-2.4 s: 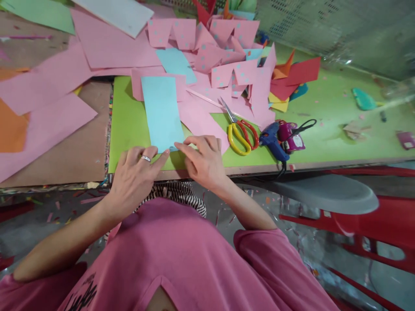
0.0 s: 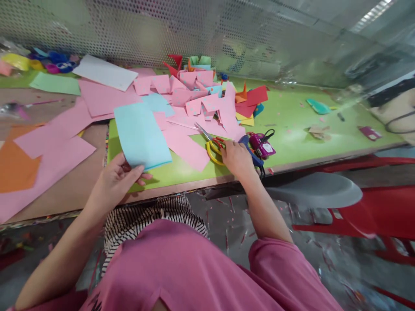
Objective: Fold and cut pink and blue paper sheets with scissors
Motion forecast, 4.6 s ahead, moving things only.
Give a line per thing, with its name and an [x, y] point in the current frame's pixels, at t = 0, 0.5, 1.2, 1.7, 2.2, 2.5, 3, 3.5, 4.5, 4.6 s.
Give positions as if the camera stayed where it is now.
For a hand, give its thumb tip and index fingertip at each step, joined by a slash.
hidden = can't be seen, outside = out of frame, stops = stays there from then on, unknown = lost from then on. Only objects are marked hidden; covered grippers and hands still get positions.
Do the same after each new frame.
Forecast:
light blue paper sheet: [142, 136] [159, 153] [158, 151] [158, 154] [140, 146] [139, 143] [146, 145] [148, 129] [142, 153] [139, 158]
scissors with yellow and red handles: [211, 143] [211, 143] [211, 143] [211, 143] [212, 141] [213, 140] [174, 144] [193, 128] [183, 128] [182, 130]
left hand: [146, 166]/[141, 164] [159, 166]/[153, 157] [151, 172]/[137, 152] [158, 171]/[155, 173] [140, 155]/[137, 154] [140, 152]/[138, 154] [151, 154]/[149, 157] [154, 157]/[168, 145] [152, 174]/[155, 166] [160, 202]/[163, 200]
right hand: [224, 148]/[222, 144] [167, 166]/[175, 170] [163, 172]/[169, 174] [162, 171]/[172, 175] [219, 151]/[217, 141] [210, 154]/[215, 143] [162, 161]/[180, 146] [166, 145]/[178, 146] [156, 151]/[173, 142] [156, 154]/[173, 141]

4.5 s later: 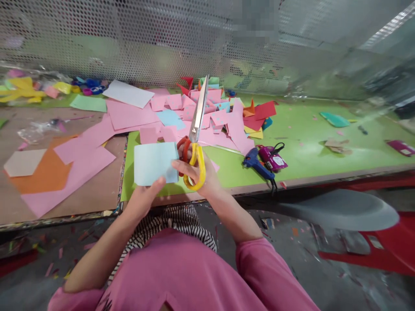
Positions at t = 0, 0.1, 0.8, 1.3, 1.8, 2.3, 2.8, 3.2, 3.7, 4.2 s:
light blue paper sheet: [156, 163] [154, 168] [150, 167] [141, 152] [149, 161] [150, 164] stops
scissors with yellow and red handles: [194, 143] [192, 144] [176, 154] [201, 173] [201, 177] [199, 178] [197, 179] [197, 179] [199, 179] [200, 180]
left hand: [164, 182]/[166, 176] [170, 210]/[173, 209] [155, 154]/[150, 156] [130, 128]/[131, 143] [147, 139]/[150, 150] [149, 141]/[153, 152] [149, 142]/[154, 154] [150, 142]/[154, 153] [151, 144]/[155, 156] [151, 145]/[157, 155]
right hand: [170, 162]/[184, 155] [170, 165]/[184, 154] [164, 174]/[178, 158] [199, 190]/[200, 179] [202, 194]/[204, 185] [200, 193]/[202, 185] [199, 195]/[204, 187] [201, 195]/[205, 189] [200, 197]/[206, 189] [200, 198]/[210, 189]

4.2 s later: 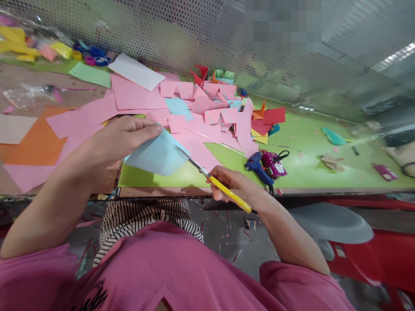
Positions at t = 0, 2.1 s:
light blue paper sheet: [158, 154] [165, 159]
left hand: [162, 130]/[165, 143] [165, 141]/[158, 150]

